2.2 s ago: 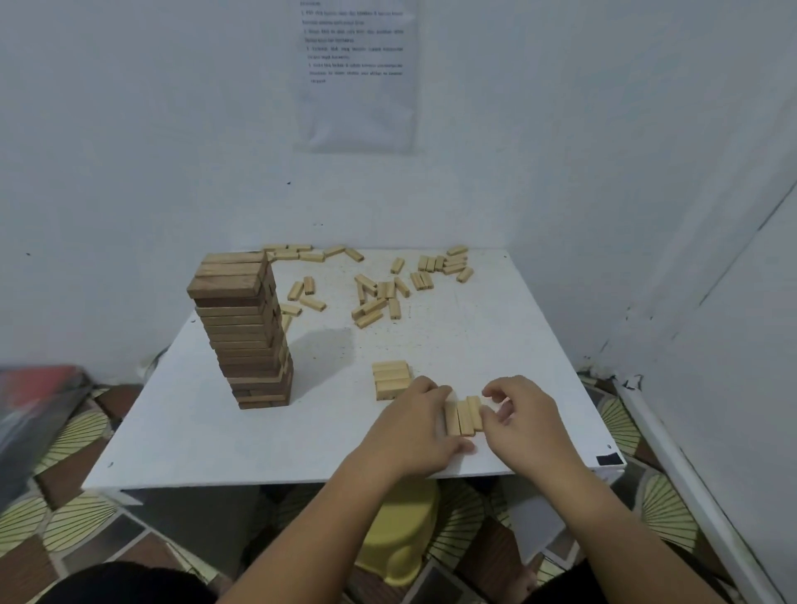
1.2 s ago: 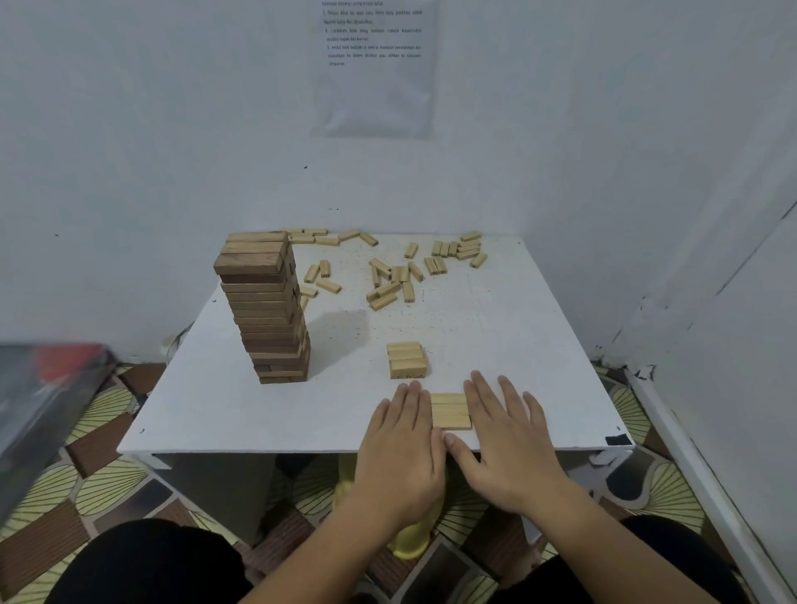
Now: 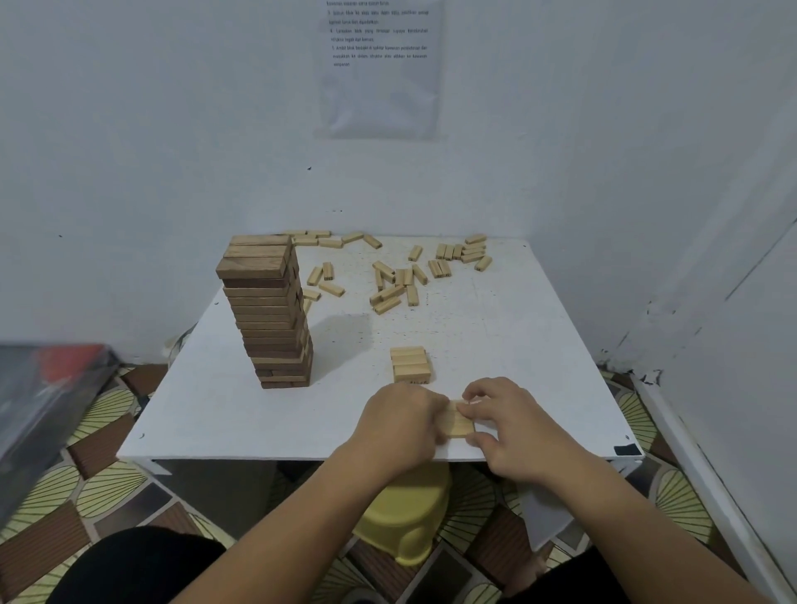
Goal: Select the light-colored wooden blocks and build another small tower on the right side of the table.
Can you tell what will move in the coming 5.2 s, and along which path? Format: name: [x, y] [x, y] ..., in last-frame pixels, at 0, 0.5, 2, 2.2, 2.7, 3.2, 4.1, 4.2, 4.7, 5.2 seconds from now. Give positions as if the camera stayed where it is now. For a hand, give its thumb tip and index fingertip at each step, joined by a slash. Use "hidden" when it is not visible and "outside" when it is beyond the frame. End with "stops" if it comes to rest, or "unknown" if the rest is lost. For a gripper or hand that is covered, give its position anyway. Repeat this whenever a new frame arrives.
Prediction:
first set of three light wooden blocks: [455, 420] [438, 408] [413, 419] [413, 419] [413, 419] [413, 419] [414, 419] [415, 393] [408, 355] [409, 355]
left hand: [436, 424]/[438, 420] [436, 425]/[430, 381] [383, 303]/[390, 301] [395, 305]/[400, 304] [377, 303]/[391, 298] [381, 399]/[378, 366] [410, 443]/[404, 397] [409, 417]/[403, 370] [408, 373]/[401, 337] [407, 373]/[400, 338]
right hand: [469, 438]/[457, 414] [453, 429]/[442, 396] [434, 315]/[424, 307] [426, 311]/[413, 307] [439, 315]/[426, 306] [462, 378]/[457, 354] [423, 437]/[419, 400] [424, 410]/[421, 375] [417, 370]/[416, 342] [414, 371]/[415, 341]

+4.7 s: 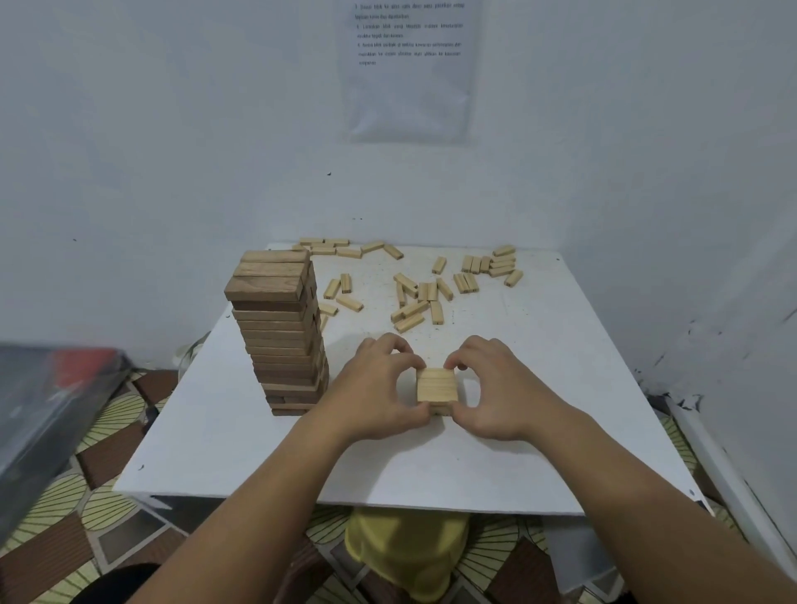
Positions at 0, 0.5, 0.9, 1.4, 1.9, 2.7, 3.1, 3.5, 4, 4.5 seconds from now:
second set of three light wooden blocks: [466, 283] [466, 283] [466, 283] [466, 283] [466, 283] [466, 283] [466, 283] [466, 283] [466, 283] [494, 318]
left hand: [435, 407]/[427, 363] [435, 407]/[425, 363] [443, 408]/[429, 362] [437, 404]/[431, 369] [441, 409]/[431, 375] [439, 415]/[425, 389] [440, 417]/[424, 392] [442, 419]/[432, 383] [456, 328]/[451, 302] [465, 283]/[469, 282]
right hand: [446, 405]/[444, 370] [442, 404]/[443, 368] [442, 405]/[443, 369] [437, 407]/[436, 378] [442, 415]/[448, 396] [442, 413]/[447, 397] [445, 412]/[450, 400] [443, 418]/[444, 392] [529, 371]/[515, 328] [515, 290]/[518, 277]

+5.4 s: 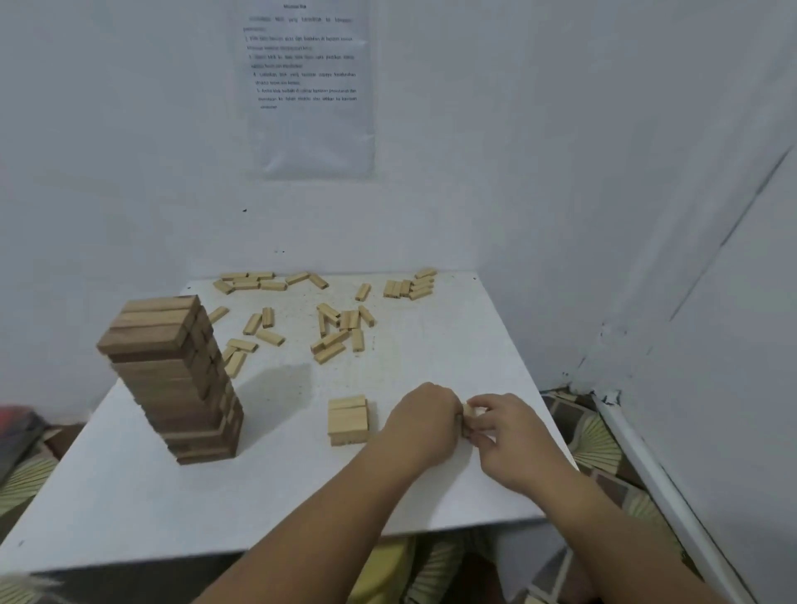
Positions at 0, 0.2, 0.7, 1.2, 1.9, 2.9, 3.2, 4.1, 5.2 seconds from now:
second set of three light wooden blocks: [466, 417] [457, 469] [422, 500] [405, 498] [389, 501] [366, 501] [361, 500] stops
left hand: [446, 422]/[450, 430] [436, 485]/[448, 484] [418, 531]/[418, 462] [405, 518]/[402, 456] [373, 512]/[368, 453] [344, 524]/[330, 490] [344, 522]/[330, 494] [351, 508]/[352, 464] [352, 513]/[352, 469]
right hand: [477, 434]/[462, 435] [469, 485]/[453, 482] [447, 511]/[431, 495] [431, 509]/[413, 496] [405, 502]/[415, 469] [368, 535]/[391, 449] [373, 546]/[385, 453] [366, 516]/[367, 459] [380, 507]/[384, 504]

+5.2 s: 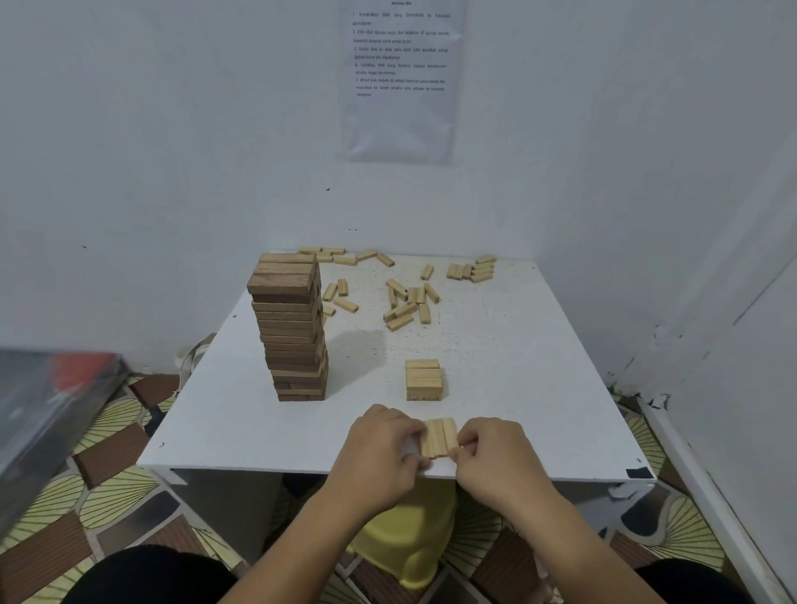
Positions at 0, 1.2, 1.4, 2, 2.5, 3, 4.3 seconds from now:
second set of three light wooden blocks: [438, 437] [435, 436] [434, 435] [435, 406] [426, 364] stops
left hand: [430, 452]/[428, 417] [436, 453]/[435, 398] [437, 451]/[435, 399] [441, 430]/[427, 388] [431, 380]/[420, 349] [428, 381]/[417, 352] [432, 388]/[427, 338]
right hand: [455, 449]/[457, 448] [444, 450]/[441, 403] [440, 449]/[440, 402] [439, 425]/[436, 384] [436, 378]/[428, 356] [433, 378]/[425, 357] [427, 387]/[425, 367]

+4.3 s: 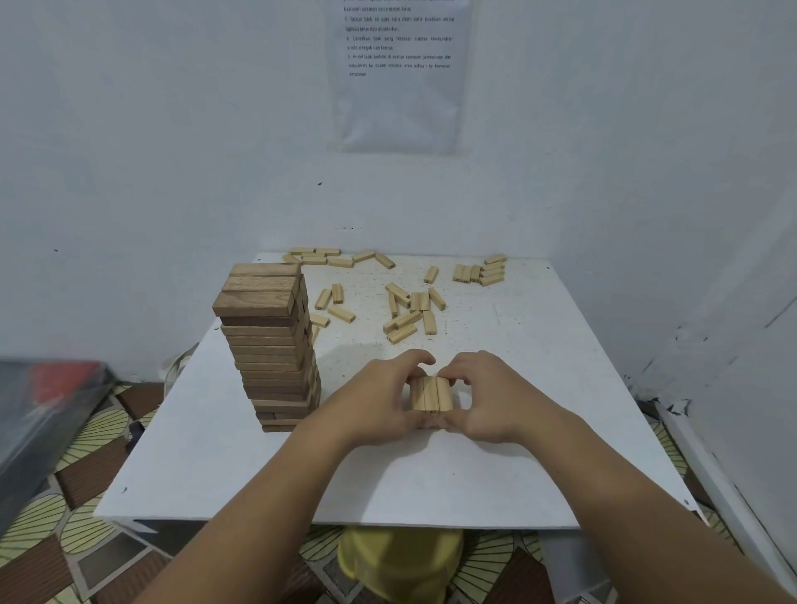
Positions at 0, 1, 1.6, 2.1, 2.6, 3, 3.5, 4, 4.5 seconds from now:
third set of three light wooden blocks: [466, 273] [466, 273] [475, 270] [469, 276] [525, 339] [542, 468] [480, 492] [464, 482] [462, 479]
left hand: [441, 417]/[433, 356] [436, 327]/[442, 312] [463, 276]/[469, 259] [470, 286]/[466, 273] [514, 349]/[508, 338] [534, 468]/[522, 470] [475, 504]/[463, 509] [471, 505]/[452, 443] [444, 493]/[436, 435]
right hand: [434, 415]/[432, 389] [521, 372]/[500, 332] [493, 283]/[498, 268] [479, 275]/[471, 280] [531, 344]/[520, 347] [552, 479]/[531, 458] [485, 498]/[474, 482] [478, 499]/[469, 448] [484, 503]/[480, 476]

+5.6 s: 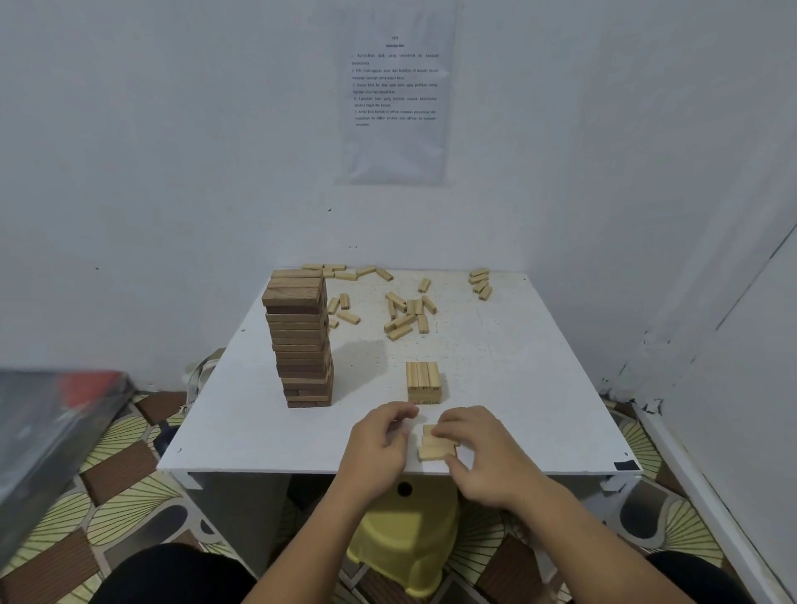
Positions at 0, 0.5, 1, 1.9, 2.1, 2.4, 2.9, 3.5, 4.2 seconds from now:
third set of three light wooden blocks: [437, 442] [437, 440] [437, 440] [435, 437] [437, 446] [432, 402] [423, 369] stops
left hand: [402, 426]/[417, 408] [421, 454]/[410, 414] [416, 445]/[409, 406] [427, 450]/[425, 418] [436, 466]/[424, 428] [430, 424]/[422, 389] [427, 386]/[417, 359] [430, 386]/[416, 362] [426, 381]/[418, 338]
right hand: [443, 458]/[431, 431] [449, 482]/[463, 408] [451, 475]/[462, 407] [446, 453]/[443, 419] [445, 464]/[442, 428] [439, 423]/[438, 384] [428, 387]/[430, 358] [434, 386]/[430, 359] [429, 384]/[426, 345]

